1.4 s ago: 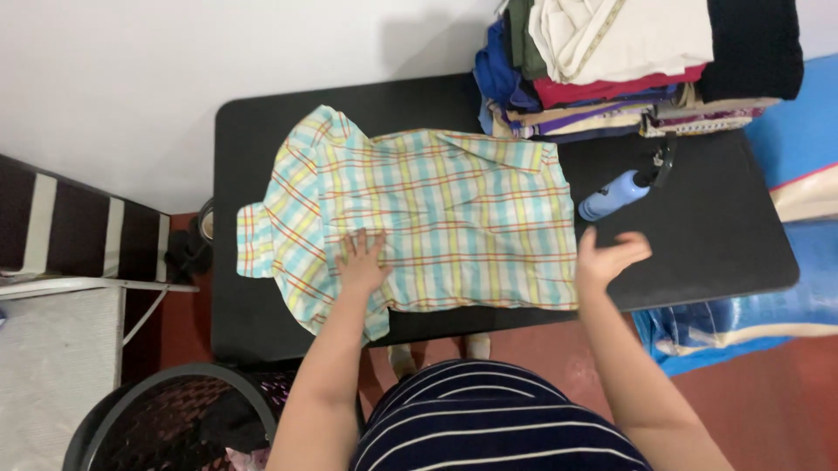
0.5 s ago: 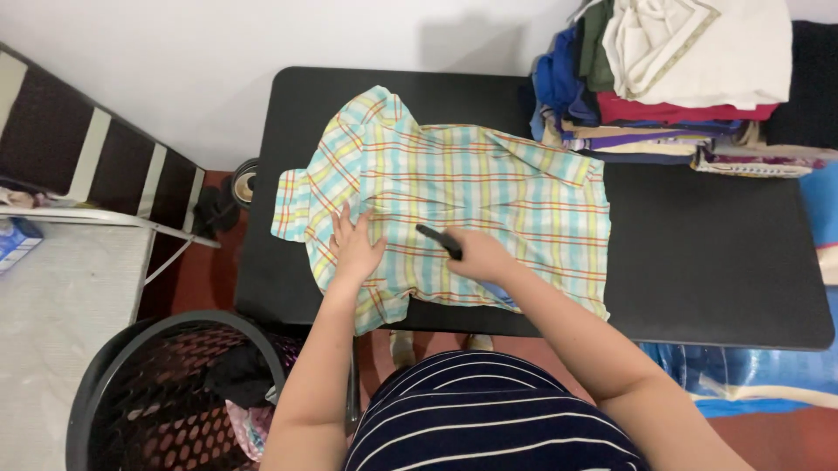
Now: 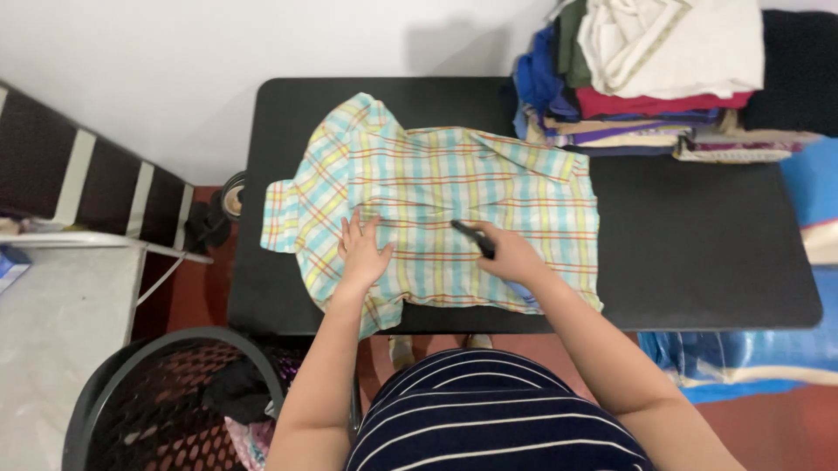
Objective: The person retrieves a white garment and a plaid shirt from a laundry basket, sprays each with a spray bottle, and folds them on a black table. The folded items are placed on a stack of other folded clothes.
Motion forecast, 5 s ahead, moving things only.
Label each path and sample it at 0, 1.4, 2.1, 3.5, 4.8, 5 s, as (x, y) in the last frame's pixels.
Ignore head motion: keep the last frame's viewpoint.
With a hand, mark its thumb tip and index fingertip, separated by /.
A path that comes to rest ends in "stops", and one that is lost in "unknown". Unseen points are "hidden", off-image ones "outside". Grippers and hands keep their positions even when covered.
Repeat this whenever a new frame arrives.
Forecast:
blue spray bottle: (511, 271) (706, 213) (674, 203) stops
left hand: (392, 248)/(378, 221) (493, 242)/(485, 212) (424, 269)/(410, 244) (424, 261)/(409, 235) (436, 208)/(436, 182) (404, 205)/(400, 179)
right hand: (479, 264)/(473, 229) (710, 198)/(751, 186) (555, 260)/(594, 232) (510, 244)/(523, 223) (441, 214)/(439, 188) (475, 201)/(477, 178)

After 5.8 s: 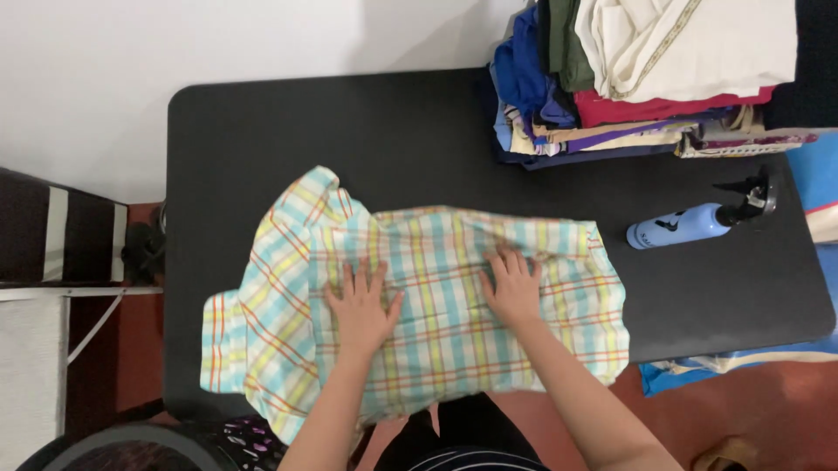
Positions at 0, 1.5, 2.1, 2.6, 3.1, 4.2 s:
plaid shirt: (422, 311) (430, 294) (430, 294) (429, 272) (433, 261) (433, 261)
left hand: (402, 295)/(385, 265) (416, 240)/(408, 208) (416, 284)/(406, 251) (396, 262)/(385, 234) (385, 301)/(375, 269) (426, 403)/(405, 350)
right hand: (480, 274)/(485, 256) (417, 285)/(419, 246) (532, 301)/(546, 273) (502, 262)/(502, 234) (519, 290)/(528, 257) (528, 346)/(540, 328)

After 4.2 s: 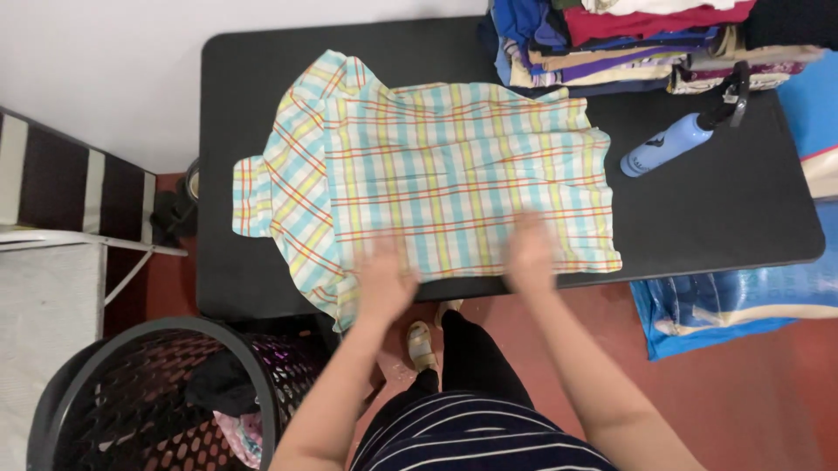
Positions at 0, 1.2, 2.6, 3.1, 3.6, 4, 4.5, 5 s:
plaid shirt: (432, 186) (426, 168) (411, 181) (407, 185) (408, 188) (406, 185) (417, 173) (417, 173)
left hand: (419, 270)/(400, 226) (298, 150)/(284, 134) (332, 220)/(301, 196) (330, 222)/(297, 198) (328, 224)/(297, 198) (328, 223)/(296, 197) (331, 218)/(297, 192) (411, 182)/(404, 154)
right hand: (511, 232)/(521, 213) (593, 162)/(601, 160) (362, 173)/(362, 169) (310, 190)/(322, 169) (305, 173)/(306, 155) (311, 128)/(321, 126) (448, 197)/(441, 166) (437, 192)/(437, 159)

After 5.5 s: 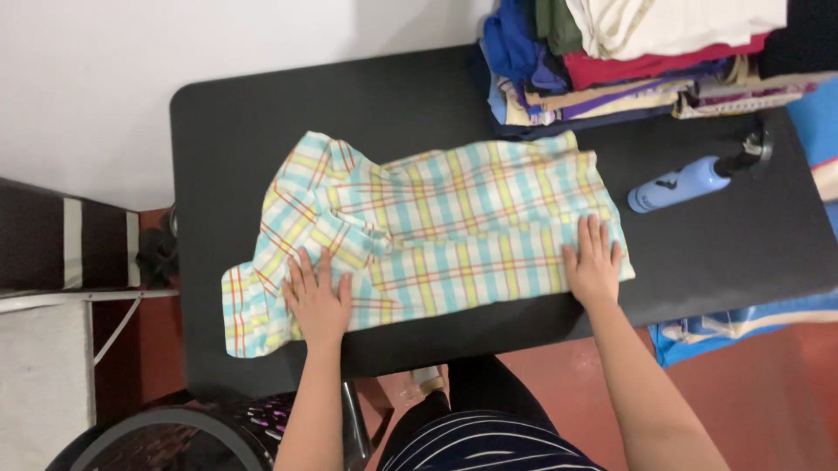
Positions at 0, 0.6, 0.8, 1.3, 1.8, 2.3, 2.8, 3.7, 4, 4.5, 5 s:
plaid shirt: (429, 238) (416, 250) (416, 254) (432, 265) (440, 257) (442, 255) (441, 258) (446, 260) (448, 262) (411, 283) (348, 303)
left hand: (349, 277)/(327, 250) (315, 186)/(281, 160) (319, 189)/(295, 170) (307, 299)/(326, 293) (369, 236)/(361, 220) (308, 244)/(285, 266) (298, 251)/(272, 239) (397, 266)/(385, 240) (399, 267)/(387, 239) (341, 269)/(347, 254) (304, 308)/(281, 290)
right hand: (565, 248)/(581, 220) (522, 163)/(503, 155) (525, 171)/(521, 149) (607, 242)/(600, 238) (483, 221)/(480, 201) (551, 212)/(569, 189) (553, 214)/(571, 191) (493, 238)/(493, 222) (581, 231)/(628, 216) (464, 247)/(498, 215) (371, 351)/(350, 323)

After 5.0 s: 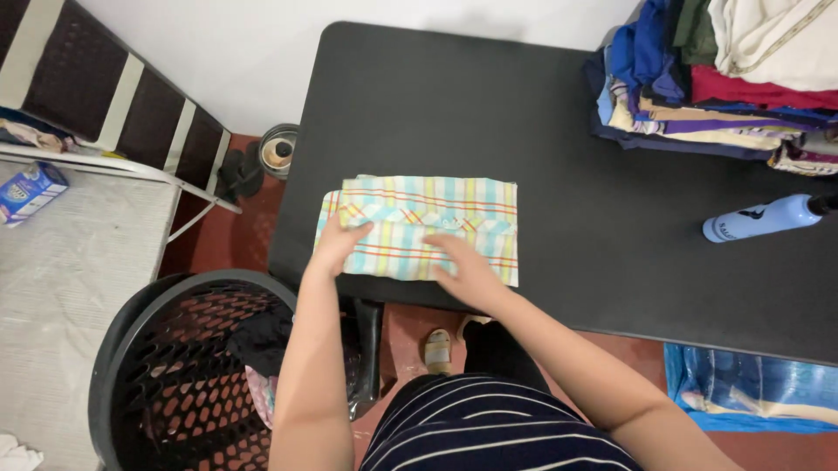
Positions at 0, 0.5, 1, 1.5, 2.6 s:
plaid shirt: (422, 229) (413, 231) (406, 227) (420, 208) (513, 243)
left hand: (377, 227)/(359, 208) (435, 239)/(430, 211) (384, 227)/(370, 202) (372, 213)/(430, 224) (448, 240)/(432, 230)
right hand: (435, 272)/(424, 241) (457, 241)/(455, 213) (467, 240)/(506, 203) (488, 204)/(485, 195) (586, 257)/(604, 251)

